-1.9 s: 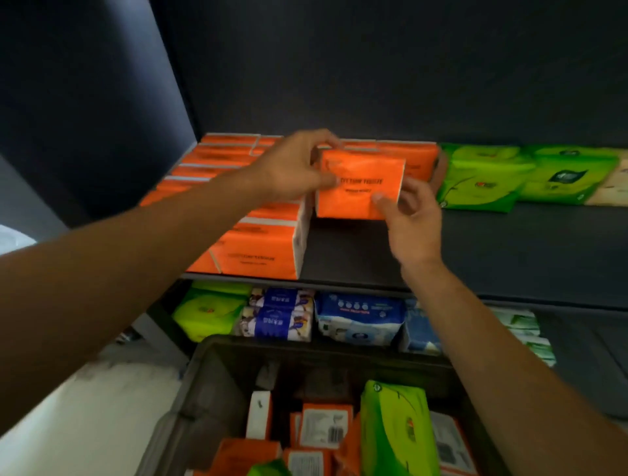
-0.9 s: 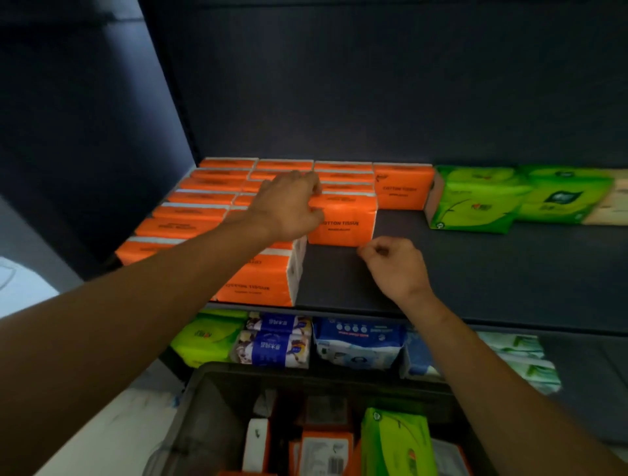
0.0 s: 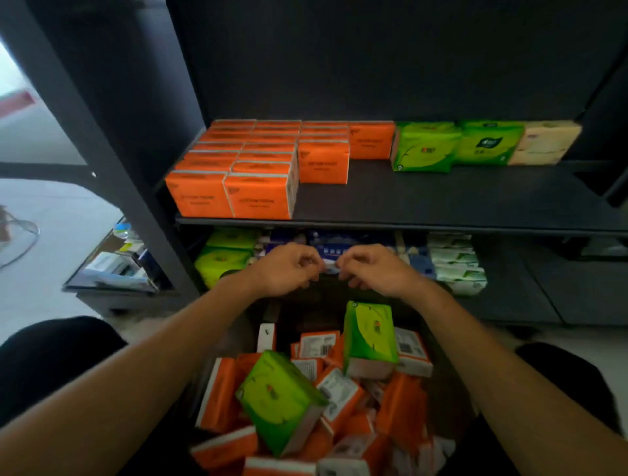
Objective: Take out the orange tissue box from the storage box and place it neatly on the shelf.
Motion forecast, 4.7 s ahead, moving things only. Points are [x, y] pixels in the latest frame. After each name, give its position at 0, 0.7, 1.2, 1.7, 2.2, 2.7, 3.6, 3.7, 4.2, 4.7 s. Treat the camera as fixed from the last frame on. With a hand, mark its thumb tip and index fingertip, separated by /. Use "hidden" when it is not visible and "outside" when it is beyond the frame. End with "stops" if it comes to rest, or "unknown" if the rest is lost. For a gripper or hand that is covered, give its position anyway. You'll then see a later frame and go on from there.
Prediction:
orange cotton tissue pack: [339, 397] [339, 397] [325, 397] [321, 385] [314, 381] [328, 382] [317, 252] [312, 252] [319, 208] [336, 178]
green tissue pack: [281, 400] [281, 400] [273, 353] [292, 333] stops
left hand: [314, 267]/[323, 272] [324, 391]/[324, 386] [306, 364]/[318, 353] [309, 405]/[306, 368] [308, 376]/[305, 357] [317, 390]/[331, 364] [310, 259]/[300, 253] [311, 264]/[305, 249] [294, 206]/[293, 173] [315, 165]/[317, 142]
right hand: [343, 261]/[336, 268] [336, 402]/[335, 401] [337, 411]/[346, 402] [331, 392]/[333, 396] [326, 381]/[322, 396] [333, 360]/[327, 365] [324, 277]/[328, 263] [317, 271]/[322, 260] [343, 211]/[342, 209] [356, 182]/[364, 181]

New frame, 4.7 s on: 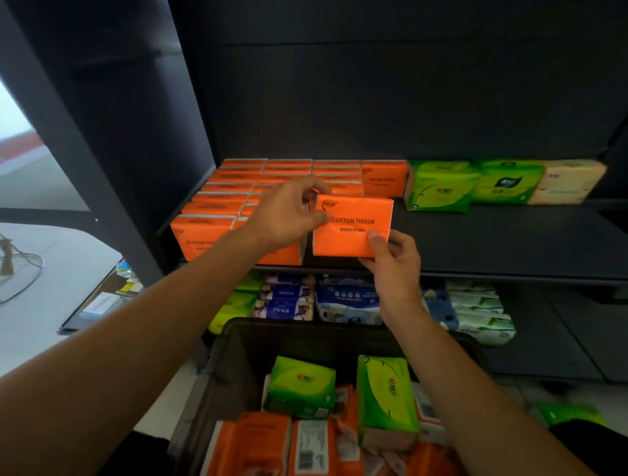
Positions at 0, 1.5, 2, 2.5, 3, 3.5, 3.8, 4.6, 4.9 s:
orange cotton tissue pack: [352, 227] [334, 210] stops
orange cotton tissue pack: outside outside outside outside outside outside [356, 459] [370, 386] [354, 341]
left hand: [330, 214]/[332, 189] [333, 225]/[342, 228] [335, 367]/[342, 371] outside outside outside [342, 469]/[349, 438] [353, 401]/[343, 372] [327, 344]/[323, 327]
right hand: [373, 231]/[382, 229] [367, 237]/[361, 242] [359, 386]/[361, 401] outside outside outside [351, 457]/[364, 443] [398, 372]/[389, 378] [383, 336]/[379, 338]

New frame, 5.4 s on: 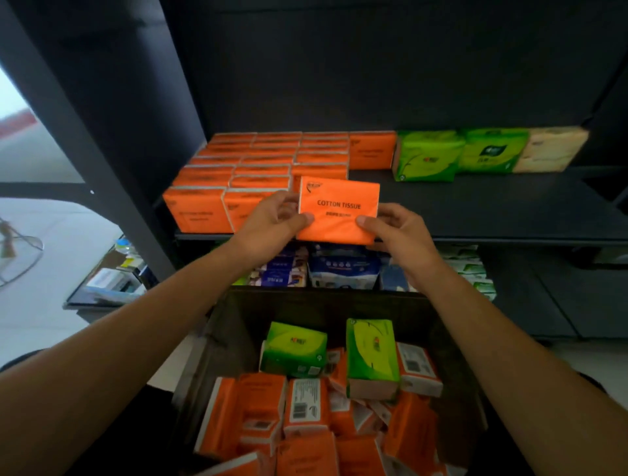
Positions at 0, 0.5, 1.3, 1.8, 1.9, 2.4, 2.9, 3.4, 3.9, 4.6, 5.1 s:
orange cotton tissue pack: [339, 210] [323, 193] [320, 195] [319, 189] stops
orange cotton tissue pack: [307, 454] [307, 454] [307, 454] [307, 454] [307, 454] [307, 454] [310, 470] [309, 465] [308, 423] [320, 273] [331, 223]
left hand: [311, 215]/[307, 198] [306, 179]/[311, 165] [300, 184]/[302, 173] [322, 212]/[336, 213] [328, 243]/[341, 245] [303, 376]/[314, 376] [318, 459]/[322, 427] [317, 443]/[320, 418] [304, 424]/[310, 397] [293, 264]/[294, 243] [303, 216]/[297, 189]
right hand: [359, 217]/[364, 208] [338, 198]/[347, 184] [344, 204]/[344, 217] [357, 236]/[352, 245] [356, 250]/[351, 259] [343, 385]/[343, 393] [333, 451]/[336, 427] [319, 455]/[328, 429] [324, 422]/[327, 397] [340, 267]/[347, 254] [339, 220]/[351, 207]

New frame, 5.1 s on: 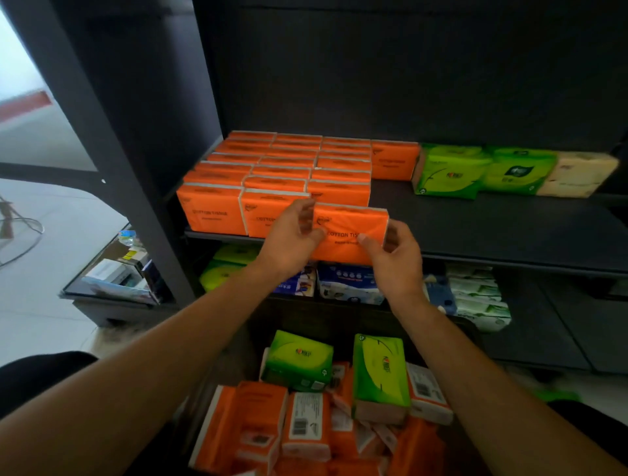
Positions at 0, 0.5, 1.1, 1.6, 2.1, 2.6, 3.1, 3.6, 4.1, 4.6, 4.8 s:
orange cotton tissue pack: [349, 234] [337, 217] stops
orange cotton tissue pack: [307, 424] [307, 424] [307, 424] [307, 424] [307, 424] [307, 411] [310, 426] [317, 456] [313, 430] [342, 335] [356, 308]
green tissue pack with yellow-green top: [381, 377] [381, 377] [381, 377] [381, 377] [363, 386] [353, 371] stops
left hand: [326, 225]/[321, 196] [326, 244]/[321, 216] [340, 261]/[340, 231] [332, 345]/[342, 343] [326, 453]/[330, 450] [315, 448]/[314, 426] [305, 438]/[308, 396] [310, 447]/[318, 458] [321, 414]/[311, 407] [312, 338]/[310, 330] [325, 303]/[326, 304]
right hand: [362, 232]/[375, 219] [355, 219]/[366, 206] [366, 245]/[369, 245] [364, 338]/[359, 340] [341, 429]/[339, 437] [320, 472]/[321, 455] [319, 450]/[329, 427] [324, 420]/[318, 430] [321, 407]/[317, 419] [359, 331]/[371, 325] [386, 305]/[389, 295]

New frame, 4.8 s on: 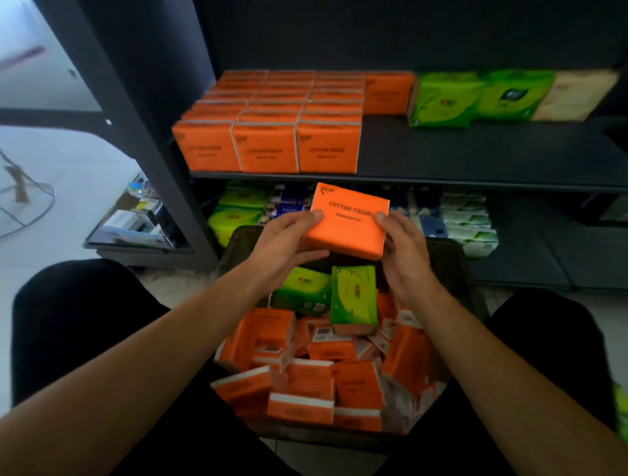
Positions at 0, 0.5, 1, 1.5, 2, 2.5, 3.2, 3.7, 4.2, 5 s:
orange cotton tissue pack: [347, 221] [376, 164] [394, 109] [401, 86] [390, 93] [390, 96] [391, 90] stops
left hand: [319, 216]/[320, 218] [345, 162]/[346, 163] [368, 107]/[356, 70] [379, 86]/[377, 59] [372, 86]/[373, 68] [384, 93]/[384, 96] [389, 110]/[396, 116] [384, 198]/[392, 204] [344, 328]/[345, 336] unknown
right hand: [374, 219]/[378, 212] [402, 163]/[396, 167] [412, 122]/[428, 108] [405, 101]/[433, 77] [376, 117]/[389, 99] [375, 129]/[382, 105] [406, 140]/[404, 129] [403, 208]/[393, 213] [357, 360]/[352, 355] [340, 363]/[354, 339]

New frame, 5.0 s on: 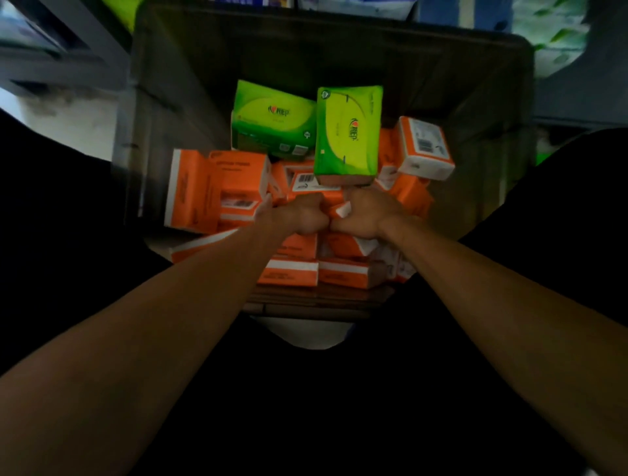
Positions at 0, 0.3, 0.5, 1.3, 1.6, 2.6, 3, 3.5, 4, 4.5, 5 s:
orange cotton tissue pack: [348, 231] [331, 216] [322, 162] outside hidden outside outside outside outside outside hidden
right hand: [326, 222]/[344, 192] [328, 189]/[334, 196] [340, 141]/[339, 149] outside outside outside outside outside outside [332, 102]/[321, 106] [335, 204]/[335, 214]

